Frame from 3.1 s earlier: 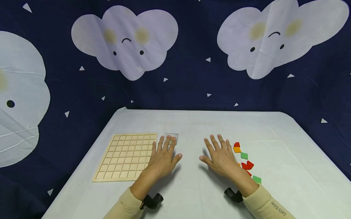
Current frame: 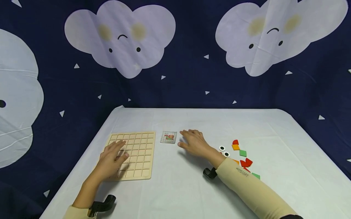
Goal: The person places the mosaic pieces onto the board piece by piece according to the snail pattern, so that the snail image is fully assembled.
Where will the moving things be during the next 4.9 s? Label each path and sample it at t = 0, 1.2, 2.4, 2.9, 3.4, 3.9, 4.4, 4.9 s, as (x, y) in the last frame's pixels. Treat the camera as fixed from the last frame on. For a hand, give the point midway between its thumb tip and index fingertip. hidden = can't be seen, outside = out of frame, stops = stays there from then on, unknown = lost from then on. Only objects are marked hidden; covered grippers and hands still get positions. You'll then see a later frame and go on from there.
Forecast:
wooden grid board: (126, 156) (126, 156) (125, 156) (127, 156) (136, 156) (153, 157) (172, 159) (182, 158)
snail pattern card: (168, 137) (168, 137) (169, 138) (171, 138) (183, 140) (196, 141) (206, 141) (216, 141)
left hand: (127, 148) (104, 154) (103, 157) (104, 157) (112, 158) (129, 158) (147, 160) (158, 159)
right hand: (179, 138) (171, 136) (173, 139) (175, 140) (187, 141) (200, 142) (211, 142) (221, 142)

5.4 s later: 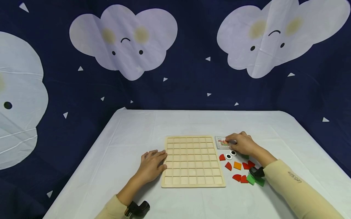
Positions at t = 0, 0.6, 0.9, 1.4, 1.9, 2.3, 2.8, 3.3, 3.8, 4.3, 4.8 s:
red quarter-circle piece: (229, 166) (229, 166) (229, 166) (229, 166) (229, 166) (229, 166) (228, 165) (227, 165) (223, 155) (208, 149) (206, 150)
right hand: (229, 143) (230, 143) (231, 142) (234, 143) (236, 156) (231, 164) (229, 166) (228, 166) (223, 156) (209, 150) (206, 150)

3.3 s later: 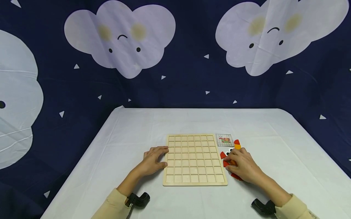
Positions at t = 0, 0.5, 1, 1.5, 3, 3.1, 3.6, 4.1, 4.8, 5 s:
red quarter-circle piece: (225, 164) (221, 153) (207, 148) stops
right hand: (227, 164) (222, 154) (208, 149) (205, 149) (225, 149) (229, 151) (238, 165) (239, 178) (234, 178) (234, 177)

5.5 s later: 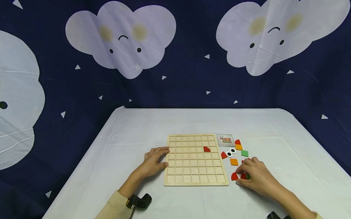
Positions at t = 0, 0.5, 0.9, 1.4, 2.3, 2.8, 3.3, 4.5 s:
red quarter-circle piece: (235, 176) (233, 178) (233, 175) (231, 175) (209, 155) stops
right hand: (237, 179) (234, 180) (236, 177) (230, 177) (209, 156) (206, 155) (207, 156) (234, 161)

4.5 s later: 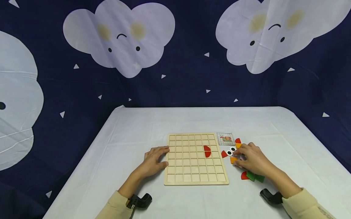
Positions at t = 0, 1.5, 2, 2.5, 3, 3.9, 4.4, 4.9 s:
orange square piece: (233, 160) (223, 154) (203, 147) (199, 147) stops
right hand: (235, 160) (225, 155) (204, 148) (200, 148) (200, 149) (216, 142) (237, 144) (243, 147)

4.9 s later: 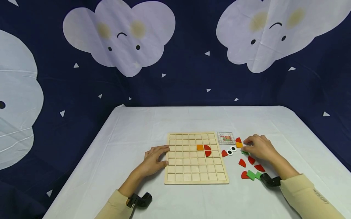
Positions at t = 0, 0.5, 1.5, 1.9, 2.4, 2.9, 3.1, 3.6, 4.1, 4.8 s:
orange square piece: (239, 145) (238, 145) (238, 145) (221, 147) (202, 153) stops
right hand: (244, 146) (241, 146) (240, 146) (223, 149) (203, 155) (202, 155) (202, 155) (202, 154) (217, 148) (239, 159)

